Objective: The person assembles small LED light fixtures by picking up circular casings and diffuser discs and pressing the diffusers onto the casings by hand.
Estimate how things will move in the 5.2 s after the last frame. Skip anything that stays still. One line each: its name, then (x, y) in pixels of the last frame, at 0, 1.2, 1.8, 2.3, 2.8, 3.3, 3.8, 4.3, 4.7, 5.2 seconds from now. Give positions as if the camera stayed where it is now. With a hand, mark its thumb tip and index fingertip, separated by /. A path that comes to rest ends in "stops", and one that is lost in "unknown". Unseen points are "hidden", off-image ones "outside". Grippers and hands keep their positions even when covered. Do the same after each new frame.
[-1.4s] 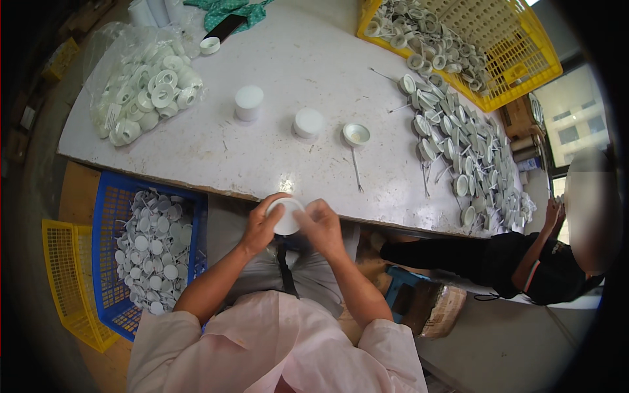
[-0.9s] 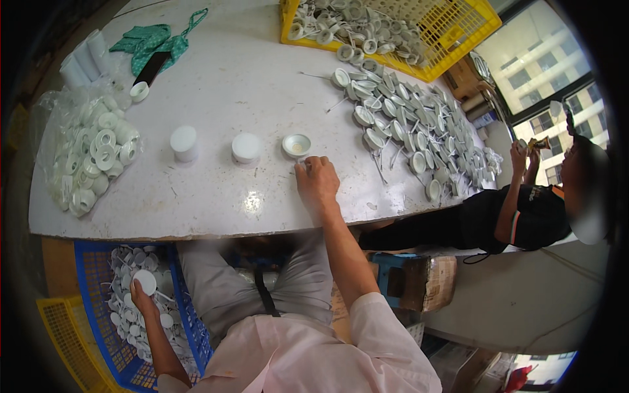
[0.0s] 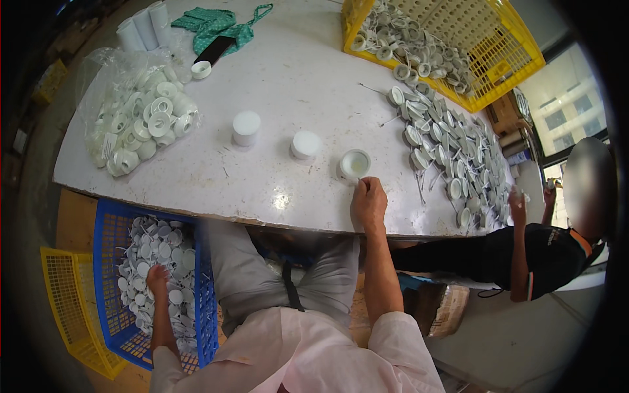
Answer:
white round LED casing with wire: (355, 164) (259, 233) (269, 231) (299, 222) (307, 228) (306, 231) (186, 242) (133, 282) hidden hidden
white round LED casing with wire: hidden (348, 147) (348, 147) (348, 147) (348, 147) (348, 147) (348, 147) (356, 153) (321, 195) (238, 229)
white diffuser disc: hidden (305, 140) (328, 156) (313, 224) (304, 225) (304, 228) (185, 241) (133, 282) hidden hidden
left hand: (160, 268)/(159, 265) (273, 246)/(250, 217) (285, 249)/(263, 216) (303, 241)/(296, 201) (309, 231)/(305, 209) (301, 229)/(302, 211) (187, 243)/(176, 227) (133, 283)/(127, 278) (237, 264)/(224, 233) (256, 245)/(236, 216)
right hand: (362, 183)/(363, 184) (319, 149)/(327, 155) (337, 158)/(333, 166) (327, 236)/(321, 223) (317, 247)/(311, 229) (315, 248)/(309, 235) (356, 181)/(361, 169) (361, 171)/(364, 172) (328, 216)/(325, 216) (313, 223)/(315, 212)

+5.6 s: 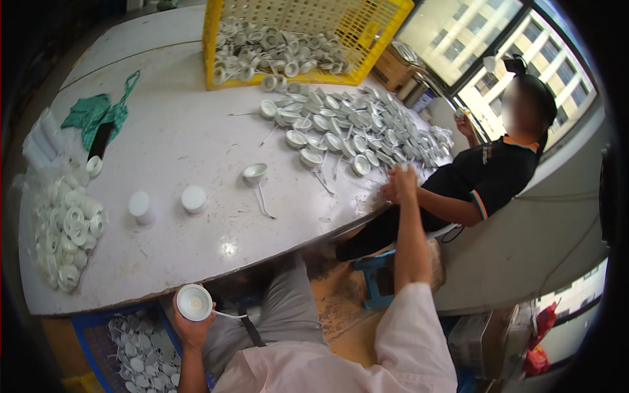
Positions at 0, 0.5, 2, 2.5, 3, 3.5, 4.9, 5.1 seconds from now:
white round LED casing with wire: (195, 303) (203, 302) (197, 299) (219, 288) (247, 290) (252, 289) (153, 357) hidden
white round LED casing with wire: (255, 173) (255, 173) (255, 173) (255, 173) (255, 173) (255, 173) (248, 171) (242, 173)
white diffuser disc: hidden hidden (225, 209) (244, 258) (246, 281) (252, 281) (154, 358) hidden
left hand: (215, 313)/(187, 287) (221, 314)/(193, 289) (224, 306)/(190, 281) (240, 293)/(205, 267) (260, 298)/(232, 267) (249, 281)/(243, 266) (159, 359)/(150, 353) (193, 325)/(186, 315)
right hand: (394, 165)/(395, 167) (275, 188)/(280, 182) (229, 211)/(231, 208) (248, 253)/(258, 260) (250, 274)/(259, 272) (255, 278)/(266, 274) (252, 180)/(268, 149) (242, 188)/(254, 152)

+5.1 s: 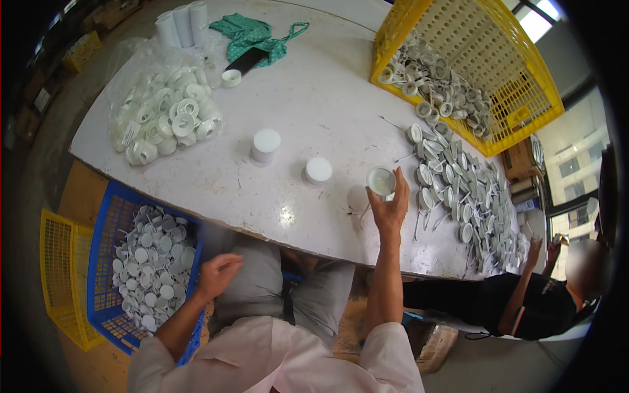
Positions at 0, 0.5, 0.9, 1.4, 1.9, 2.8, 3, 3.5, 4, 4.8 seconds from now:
white round LED casing with wire: (381, 182) (286, 237) (270, 248) (271, 246) (304, 236) (295, 240) (295, 241) (227, 244) (130, 263) hidden
white round LED casing with wire: hidden hidden hidden hidden hidden hidden (358, 182) (358, 182) (371, 177) (245, 235)
white diffuser disc: hidden hidden (322, 168) (322, 177) (343, 223) (296, 239) (296, 240) (227, 244) (130, 263) hidden
left hand: (236, 269)/(237, 257) (290, 257)/(284, 221) (276, 268)/(270, 235) (275, 266)/(272, 230) (307, 256)/(300, 218) (299, 243)/(295, 221) (296, 241)/(295, 222) (225, 239)/(224, 226) (136, 264)/(125, 253) (280, 257)/(272, 217)
right hand: (368, 191)/(397, 169) (293, 255)/(307, 216) (327, 169)/(335, 178) (333, 175)/(327, 184) (349, 228)/(344, 231) (305, 260)/(303, 244) (306, 259)/(302, 246) (336, 226)/(346, 208) (354, 183)/(380, 170) (300, 238)/(308, 204)

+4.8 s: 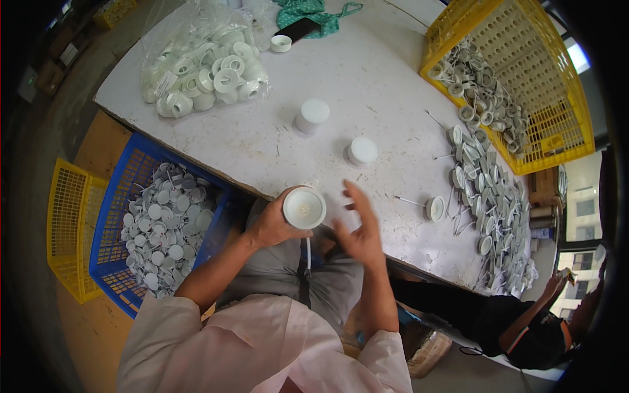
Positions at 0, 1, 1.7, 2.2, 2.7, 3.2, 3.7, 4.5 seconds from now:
white round LED casing with wire: (304, 208) (337, 228) (356, 241) (343, 241) (337, 228) (179, 209) hidden hidden
white round LED casing with wire: hidden hidden hidden (430, 231) (430, 231) (425, 225) (360, 212) (295, 234)
white diffuser disc: hidden (379, 190) (332, 219) (329, 224) (325, 219) (176, 209) hidden hidden
left hand: (311, 235)/(308, 191) (325, 239)/(324, 198) (337, 224)/(338, 203) (328, 224)/(334, 206) (326, 214)/(330, 203) (178, 212)/(172, 197) (267, 243)/(266, 205) (298, 258)/(300, 225)
right hand: (336, 219)/(351, 185) (387, 198)/(378, 193) (335, 245)/(338, 222) (330, 243)/(334, 228) (326, 237)/(327, 224) (410, 224)/(438, 219) (342, 223)/(376, 191) (376, 153)/(380, 157)

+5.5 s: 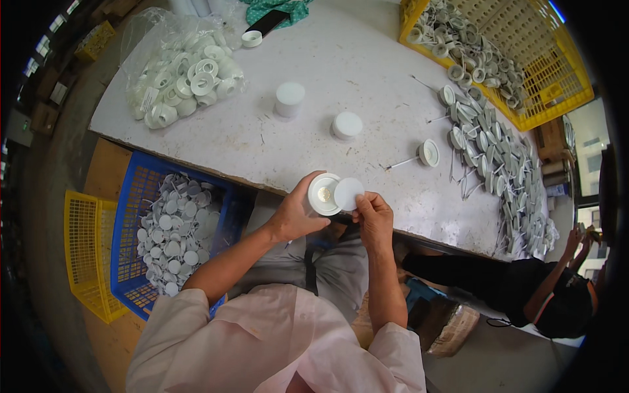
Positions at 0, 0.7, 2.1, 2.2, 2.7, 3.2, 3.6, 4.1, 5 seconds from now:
white round LED casing with wire: (325, 194) (327, 201) (188, 226) (177, 231) hidden hidden hidden hidden hidden
white round LED casing with wire: hidden hidden (449, 192) (446, 191) (442, 192) (313, 197) (320, 201) (322, 171) (299, 181)
white diffuser disc: (349, 194) (327, 203) (191, 227) (179, 231) hidden hidden hidden hidden hidden
left hand: (326, 222)/(323, 173) (328, 209)/(325, 185) (196, 231)/(187, 220) (185, 235)/(174, 225) (188, 223)/(186, 217) (311, 217)/(309, 181) (315, 191)/(314, 163) (308, 172)/(306, 154) (310, 203)/(295, 159)
right hand: (359, 197)/(358, 198) (335, 203)/(343, 205) (441, 198)/(459, 193) (440, 199)/(457, 194) (431, 193)/(455, 184) (303, 200)/(315, 174) (311, 152)/(316, 146) (341, 164)/(330, 166) (326, 175)/(318, 175)

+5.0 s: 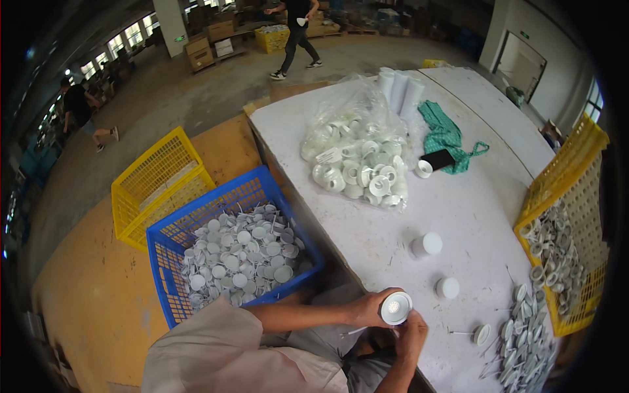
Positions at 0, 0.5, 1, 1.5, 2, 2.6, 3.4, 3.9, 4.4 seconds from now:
white round LED casing with wire: (396, 308) (383, 308) (383, 308) (389, 317) (397, 319) (394, 323) (220, 244) hidden hidden
white round LED casing with wire: hidden hidden hidden hidden hidden (459, 342) (451, 332) (450, 346) (384, 318)
white diffuser disc: hidden (451, 286) (453, 296) (443, 313) (397, 319) (394, 322) (220, 244) hidden hidden
left hand: (391, 327)/(404, 291) (381, 326)/(389, 294) (383, 328)/(388, 294) (388, 336)/(396, 305) (394, 335)/(405, 309) (395, 318)/(402, 309) (252, 257)/(248, 254) (294, 288)/(297, 281) (374, 338)/(389, 312)
right hand: (411, 313)/(404, 309) (459, 291)/(456, 297) (457, 309)/(454, 310) (446, 321)/(445, 318) (393, 340)/(399, 329) (387, 340)/(393, 330) (453, 352)/(474, 351) (434, 346)/(465, 341) (407, 323)/(434, 308)

